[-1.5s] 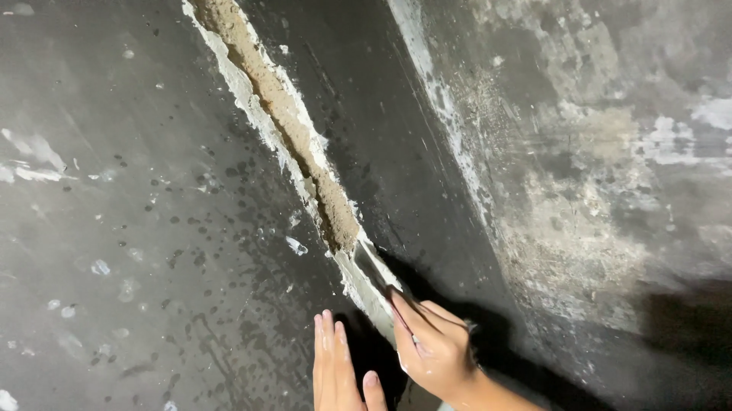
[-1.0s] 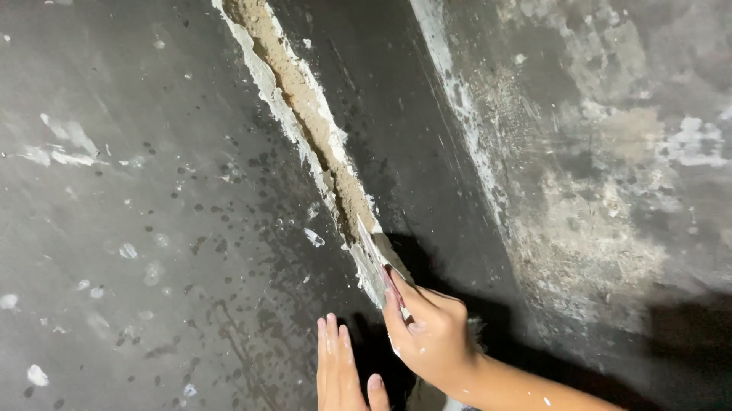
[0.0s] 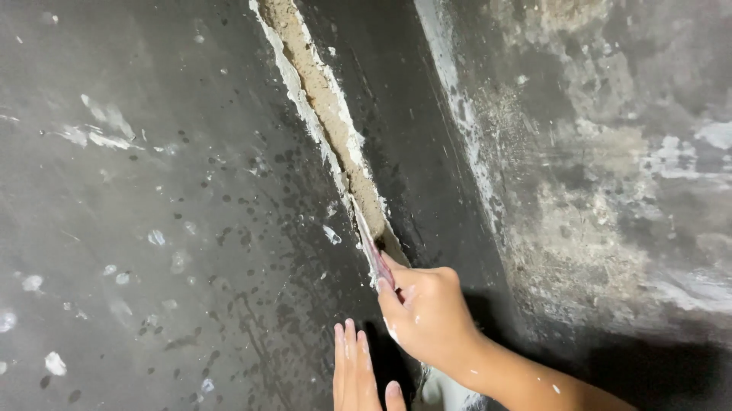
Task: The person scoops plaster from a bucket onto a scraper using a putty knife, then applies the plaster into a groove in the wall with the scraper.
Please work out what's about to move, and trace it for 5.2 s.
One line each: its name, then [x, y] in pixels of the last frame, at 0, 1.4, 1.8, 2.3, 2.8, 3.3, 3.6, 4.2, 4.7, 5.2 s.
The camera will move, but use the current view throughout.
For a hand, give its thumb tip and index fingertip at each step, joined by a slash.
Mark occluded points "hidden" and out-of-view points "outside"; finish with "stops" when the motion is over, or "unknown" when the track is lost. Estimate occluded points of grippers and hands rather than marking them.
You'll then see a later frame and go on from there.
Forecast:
red plastic scraper: [371, 248] [386, 238] [381, 242] [379, 257] [370, 252] [369, 281] [384, 281] [358, 267] [354, 271] [350, 280]
left hand: [388, 375]/[356, 332] [379, 387]/[351, 345] [383, 387]/[355, 345] [398, 387]/[369, 344] [405, 393]/[372, 346] [383, 351]/[374, 340] [400, 369]/[377, 338] [420, 395]/[404, 357] [426, 404]/[406, 363] outside/[411, 371]
right hand: [382, 281]/[380, 272] [394, 277]/[392, 245] [392, 281]/[388, 249] [391, 291]/[387, 259] [384, 292]/[378, 259] [381, 314]/[373, 287] [390, 311]/[384, 281] [372, 313]/[367, 282] [368, 322]/[360, 290] [367, 334]/[354, 303]

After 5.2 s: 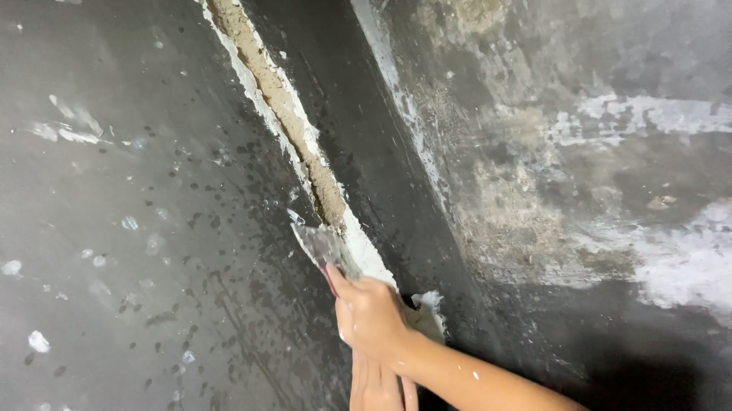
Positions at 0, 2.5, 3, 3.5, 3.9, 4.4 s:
red plastic scraper: [324, 249] [366, 264] [374, 302] [391, 314] [396, 327] [403, 335]
right hand: [342, 296]/[329, 269] [388, 306]/[377, 278] [406, 344]/[393, 313] [425, 352]/[408, 326] [433, 360]/[415, 336] [441, 369]/[420, 344]

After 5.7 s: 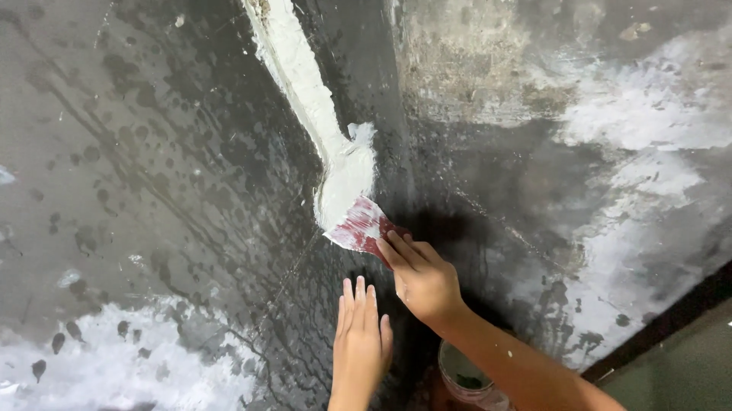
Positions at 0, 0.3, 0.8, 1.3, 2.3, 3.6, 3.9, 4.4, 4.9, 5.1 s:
red plastic scraper: [364, 228] [375, 244] [407, 280] [440, 293] [457, 284] [473, 300] [471, 305] [469, 312] [478, 320] [477, 322]
left hand: [383, 317]/[368, 287] [386, 329]/[372, 298] [402, 353]/[391, 322] [431, 361]/[419, 331] [448, 338]/[433, 314] [447, 347]/[445, 324] [449, 350]/[446, 329] [454, 353]/[450, 335] [458, 349]/[440, 325] [461, 351]/[441, 325]
right hand: [397, 262]/[382, 238] [408, 282]/[394, 257] [433, 320]/[422, 292] [470, 335]/[457, 308] [475, 314]/[471, 294] [488, 324]/[480, 308] [488, 330]/[479, 314] [484, 331]/[478, 317] [481, 332]/[481, 333] [480, 334]/[488, 332]

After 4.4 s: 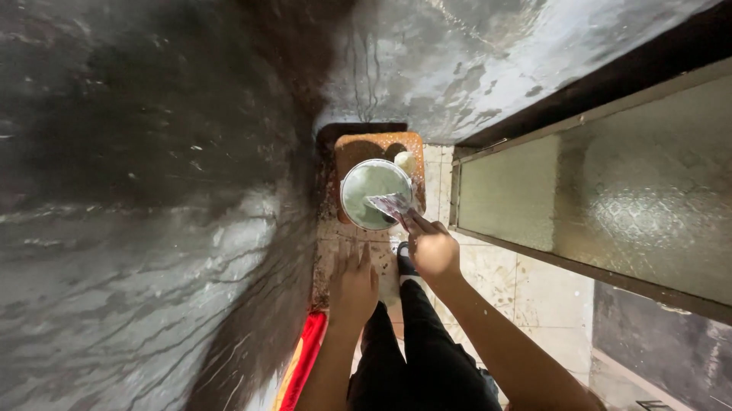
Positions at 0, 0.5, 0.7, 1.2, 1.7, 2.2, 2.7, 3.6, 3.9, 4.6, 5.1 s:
red plastic scraper: [392, 208] [402, 205] [400, 204] [389, 197] [381, 198] [382, 199] [392, 212] [404, 235] [402, 241] [392, 253] [392, 256]
left hand: [373, 268]/[366, 242] [378, 247]/[351, 221] [381, 244]/[353, 216] [379, 240]/[352, 213] [379, 243]/[356, 218] [378, 242]/[355, 218] [373, 250]/[351, 226] [355, 304]/[347, 278] [368, 313]/[355, 279] [373, 312]/[380, 293] [368, 307]/[378, 293]
right hand: [413, 234]/[405, 214] [406, 222]/[407, 222] [405, 221]/[415, 215] [391, 209]/[394, 206] [382, 211]/[386, 206] [388, 214]/[395, 200] [403, 227]/[407, 216] [418, 254]/[422, 244] [417, 260]/[418, 250] [410, 273]/[412, 263] [412, 278]/[412, 267]

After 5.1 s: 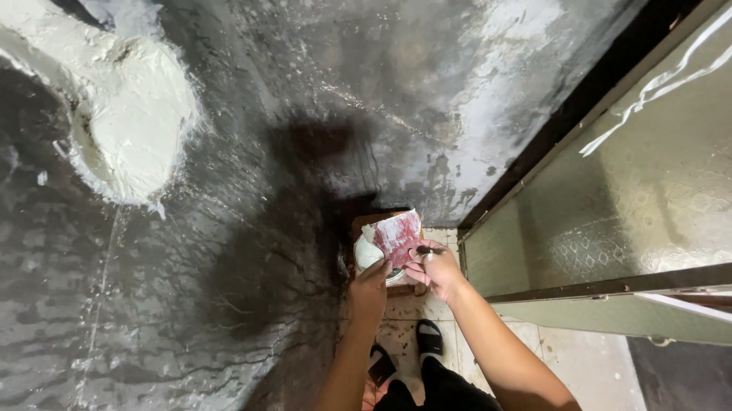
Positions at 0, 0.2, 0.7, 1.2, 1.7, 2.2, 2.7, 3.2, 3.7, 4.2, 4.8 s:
red plastic scraper: [397, 236] [397, 236] [402, 232] [402, 239] [404, 243] [417, 240] [421, 229] [426, 243] [383, 237] [283, 260] [107, 342]
left hand: [384, 271]/[389, 259] [383, 272]/[388, 259] [383, 270]/[387, 256] [385, 276]/[391, 262] [386, 280]/[392, 267] [382, 280]/[367, 258] [382, 289]/[366, 268] [392, 298]/[370, 276] [360, 306]/[341, 282] [285, 325]/[266, 292] [219, 362]/[202, 322]
right hand: [412, 249]/[412, 244] [413, 251]/[411, 245] [413, 261]/[418, 239] [429, 268]/[419, 249] [426, 271]/[419, 253] [441, 264]/[437, 248] [456, 253]/[443, 237] [463, 256]/[455, 247] [441, 257]/[418, 240] [366, 282]/[329, 269] [238, 346]/[145, 357]

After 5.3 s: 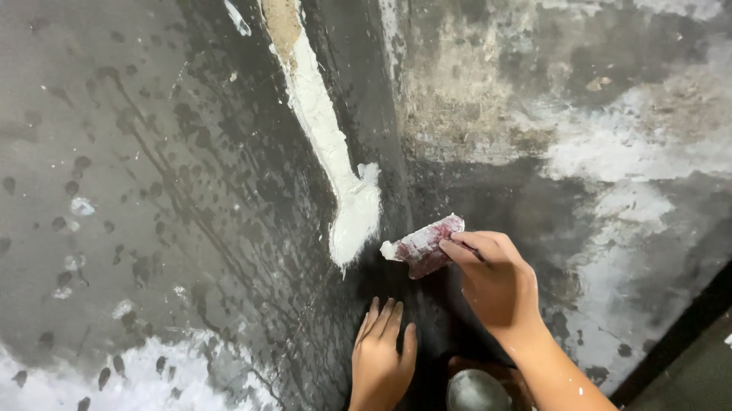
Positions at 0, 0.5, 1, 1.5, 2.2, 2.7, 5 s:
red plastic scraper: [426, 247] [425, 202] [420, 192] [388, 181] [360, 156] [343, 133] [354, 58]
left hand: [409, 328]/[397, 305] [417, 284]/[403, 264] [412, 270]/[397, 250] [388, 266]/[374, 245] unknown
right hand: [466, 260]/[445, 243] [454, 208]/[443, 196] [446, 195]/[436, 181] [417, 188]/[406, 169] [401, 163]/[382, 141] [383, 134]/[367, 112] [365, 21]/[366, 3]

